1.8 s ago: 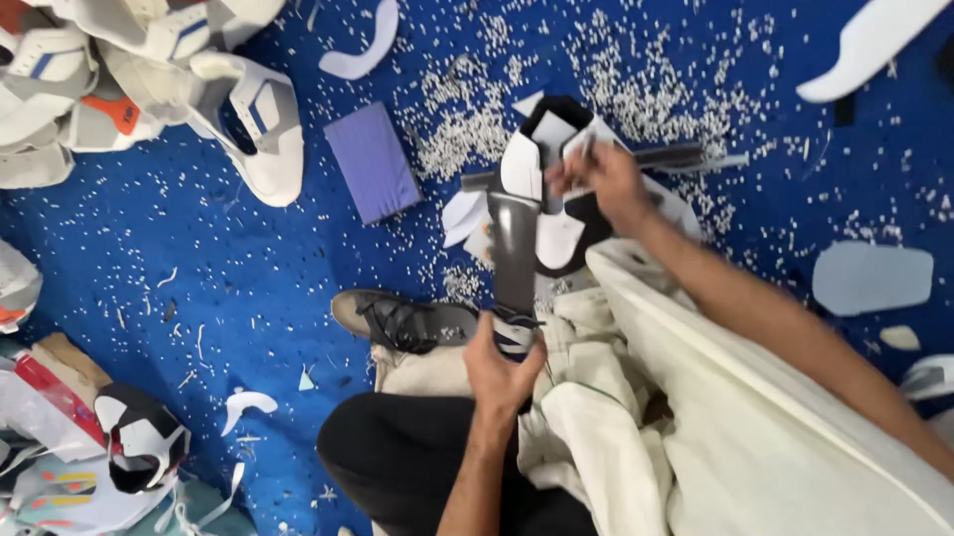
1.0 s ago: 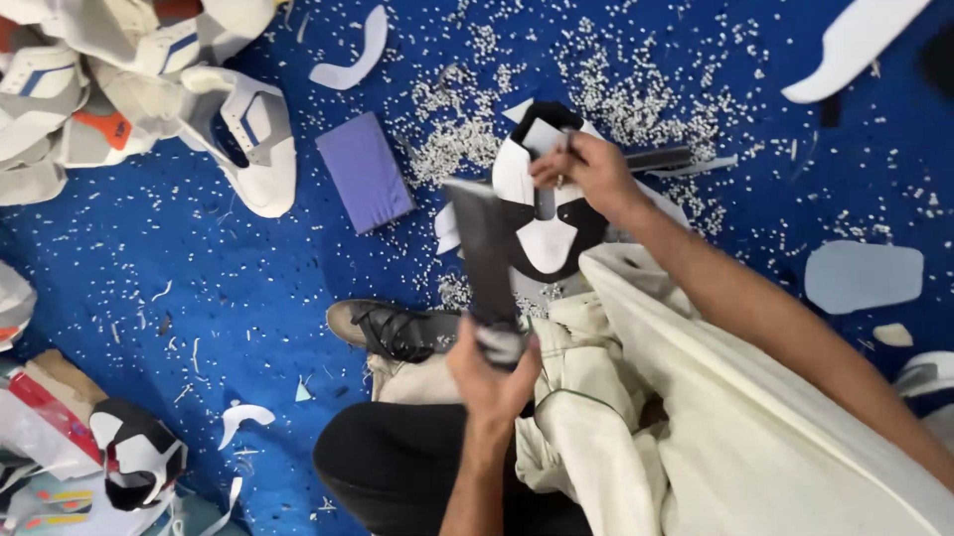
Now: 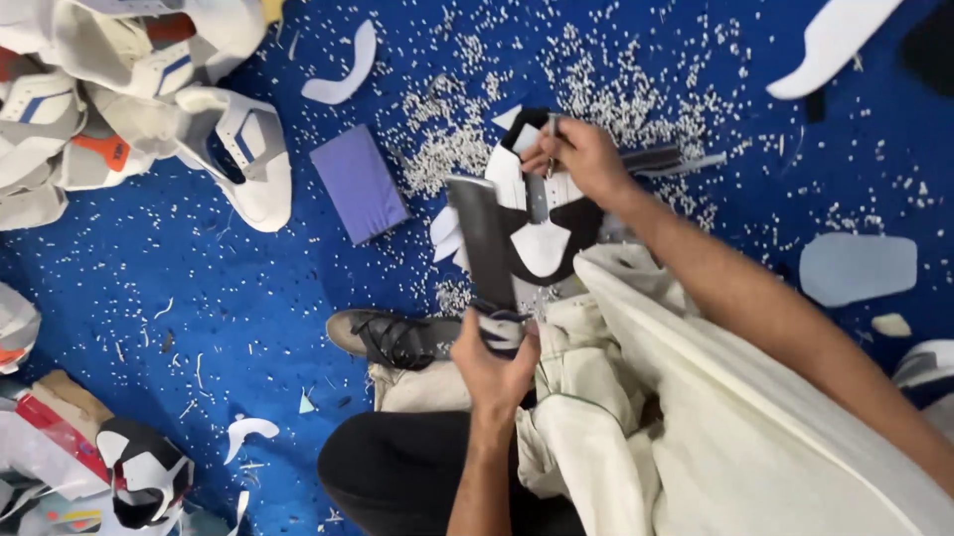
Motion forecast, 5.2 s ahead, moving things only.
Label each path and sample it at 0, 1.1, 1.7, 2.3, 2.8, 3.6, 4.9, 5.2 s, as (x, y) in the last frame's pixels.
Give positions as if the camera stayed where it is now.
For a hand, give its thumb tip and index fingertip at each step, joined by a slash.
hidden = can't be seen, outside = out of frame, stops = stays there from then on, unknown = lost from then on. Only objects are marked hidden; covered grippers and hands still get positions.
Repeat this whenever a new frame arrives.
flat metal striking bar with wrapped handle: (487, 265) (483, 285) (440, 474) (393, 526) (445, 318) (513, 260) (500, 357) (498, 386)
thin metal hole punch: (552, 144) (591, 131) (518, 215) (524, 186) (525, 176) hidden (663, 94) (664, 162)
black and white shoe upper: (543, 204) (543, 204) (543, 208) (550, 205) (550, 209) (564, 201) (561, 193) (538, 199)
left hand: (533, 328)/(507, 318) (527, 336)/(504, 334) (524, 385)/(487, 364) (507, 456)/(446, 420) (519, 354)/(481, 340) (535, 316)/(510, 303) (502, 388)/(467, 380) (506, 203)/(472, 200)
right hand: (546, 142)/(540, 151) (582, 119)/(575, 128) (523, 222)/(513, 225) (522, 199)/(514, 204) (519, 180)/(514, 184) (530, 201)/(516, 193) (674, 77)/(653, 91) (684, 137)/(664, 141)

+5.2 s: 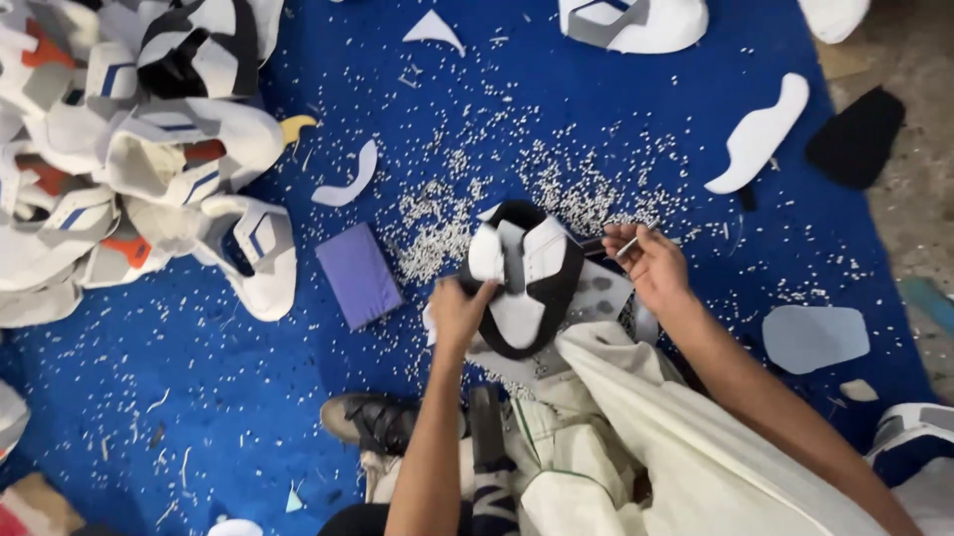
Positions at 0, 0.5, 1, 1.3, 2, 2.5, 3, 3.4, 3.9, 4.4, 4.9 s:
flat metal striking bar with wrapped handle: (489, 454) (489, 454) (489, 454) (489, 454) (489, 454) (489, 454) (486, 432) (460, 419) (502, 353) outside (386, 408)
thin metal hole punch: (629, 244) (650, 14) (596, 163) (553, 282) (563, 289) (568, 292) (530, 276) (522, 291) (532, 281) (531, 265) (524, 254)
white and grey shoe upper with blue stripes: (634, 21) (662, 13) (630, 158) (487, 352) (501, 278) (509, 294) (507, 286) stops
left hand: (491, 284)/(460, 282) (402, 345)/(403, 337) (503, 384)/(474, 349) (508, 368)/(511, 331) (480, 330)/(490, 301) (550, 386)/(542, 363) (523, 483)/(480, 428) (504, 472)/(448, 413) (527, 405)/(504, 393) (495, 510)/(441, 467) (494, 428)/(435, 424)
right hand: (644, 223)/(627, 227) (649, 28)/outside (648, 151)/(661, 141) (533, 301)/(522, 297) (547, 263)/(535, 260) (561, 299)/(550, 291) (528, 286)/(521, 286) (526, 298)/(521, 301) (529, 289)/(524, 283) (533, 271)/(527, 278) (518, 257)/(513, 262)

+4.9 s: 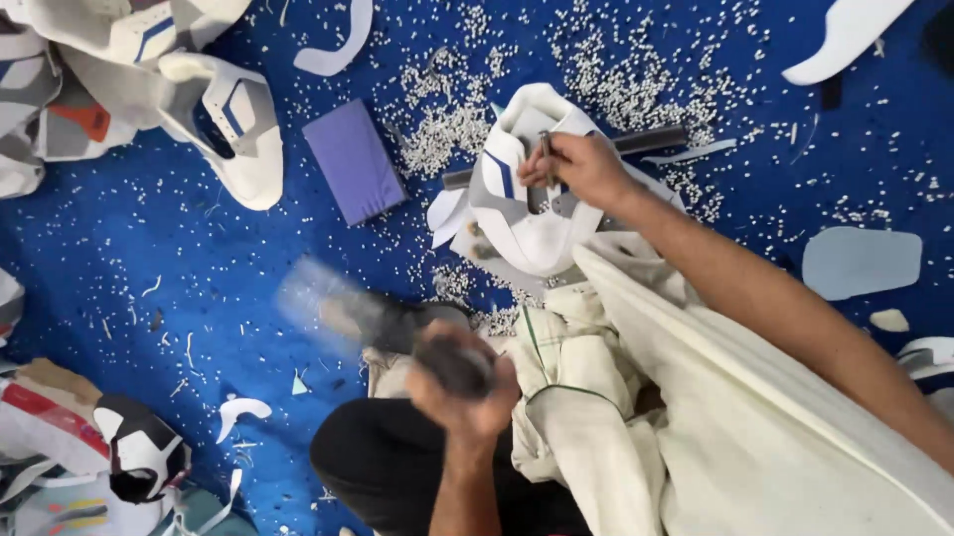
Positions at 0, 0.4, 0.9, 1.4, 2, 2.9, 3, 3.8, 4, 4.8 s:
flat metal striking bar with wrapped handle: (391, 331) (490, 261) (499, 269) (512, 264) (515, 239) (488, 282) (478, 289) (413, 454) (493, 274) (443, 422)
thin metal hole punch: (546, 156) (556, 163) (559, 159) (556, 154) hidden hidden (522, 198) (516, 169) stops
left hand: (509, 352)/(444, 346) (534, 313)/(506, 307) (534, 317)/(506, 302) (540, 309)/(514, 301) (544, 296)/(509, 293) (524, 327)/(496, 318) (520, 334)/(494, 323) (517, 370)/(471, 356) (520, 321)/(495, 319) (518, 324)/(485, 316)
right hand: (538, 160)/(532, 165) (549, 162)/(539, 170) (553, 156)/(550, 168) (562, 156)/(556, 168) (543, 157)/(533, 148) (517, 229)/(499, 213) (517, 207)/(507, 207) (510, 176)/(507, 179) (523, 210)/(502, 197) (519, 167)/(508, 168)

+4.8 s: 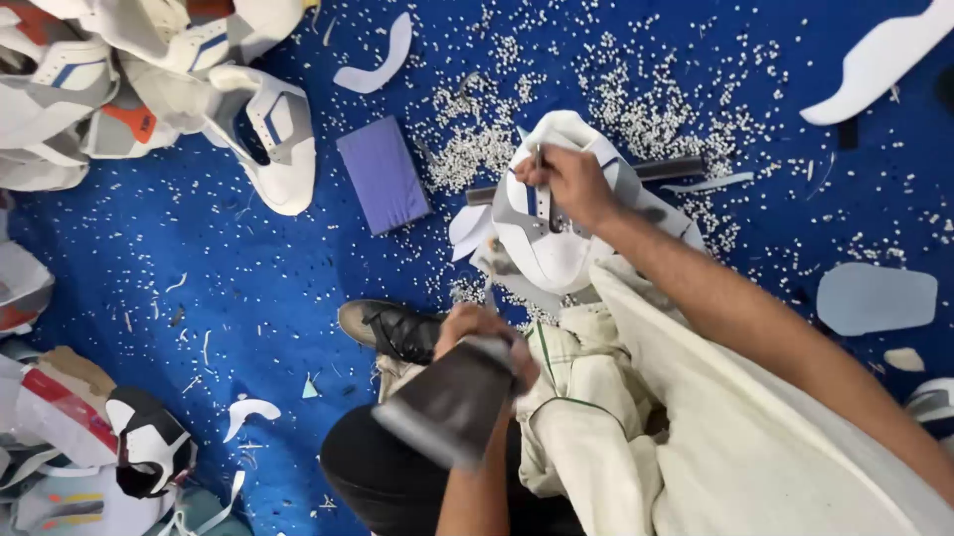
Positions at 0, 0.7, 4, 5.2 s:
flat metal striking bar with wrapped handle: (455, 399) (507, 249) (462, 405) (462, 405)
left hand: (530, 319)/(498, 309) (525, 305)/(495, 286) (593, 324)/(523, 247) (523, 283)/(537, 245)
right hand: (537, 168)/(527, 169) (524, 193)/(510, 176) unknown

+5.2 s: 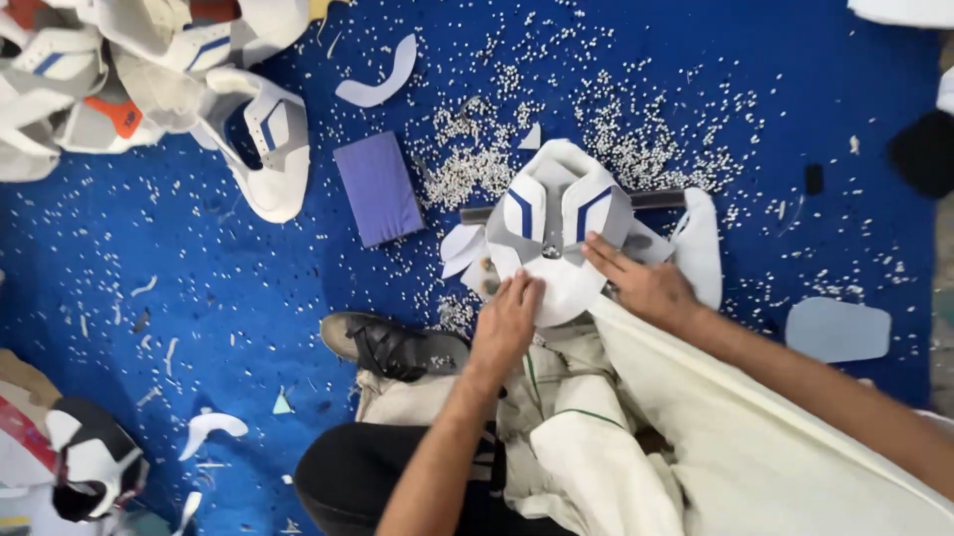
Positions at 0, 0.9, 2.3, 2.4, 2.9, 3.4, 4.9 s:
flat metal striking bar with wrapped handle: (483, 454) (497, 386) (421, 506) (472, 467) (495, 431) (513, 420) (546, 301)
thin metal hole punch: hidden (588, 236) (570, 233) (569, 250) (570, 239) (567, 230) (596, 207)
white and grey shoe upper with blue stripes: (556, 234) (562, 258) stops
left hand: (525, 317)/(542, 281) (513, 453)/(469, 392) (545, 436)/(490, 410) (543, 397)/(507, 383) (553, 388)/(517, 372) (554, 379)/(519, 360) (556, 361)/(526, 343)
right hand: (606, 287)/(579, 251) (579, 245)/(579, 242) (564, 246)/(560, 248) (566, 255)/(558, 254) (565, 245)/(555, 243) (565, 236)/(555, 234) (589, 207)/(583, 213)

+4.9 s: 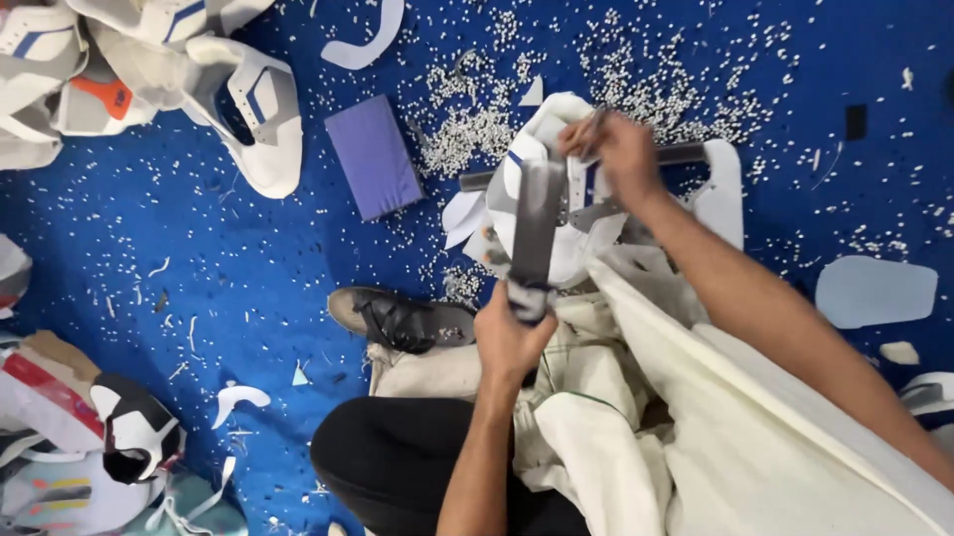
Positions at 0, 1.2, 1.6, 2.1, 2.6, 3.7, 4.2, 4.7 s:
flat metal striking bar with wrapped handle: (534, 241) (346, 473) (486, 283) (480, 265) (477, 258) (478, 330) stops
thin metal hole punch: (592, 130) (533, 171) (534, 174) (535, 152) (539, 124) (605, 116) (714, 138) (695, 117)
white and grey shoe upper with blue stripes: (566, 194) (566, 194) (566, 194) (566, 194) (566, 194) (566, 194) outside hidden
left hand: (552, 303)/(520, 285) (505, 381)/(454, 369) (519, 335)/(487, 327) (524, 322)/(489, 309) (521, 319)/(488, 311) (505, 385)/(470, 379) (406, 31)/(387, 19) outside
right hand: (584, 130)/(577, 137) (530, 175)/(524, 176) (524, 178)/(516, 177) (528, 158)/(518, 160) (534, 126)/(523, 133) (603, 117)/(598, 123) (729, 114)/(705, 122) (703, 101)/(678, 114)

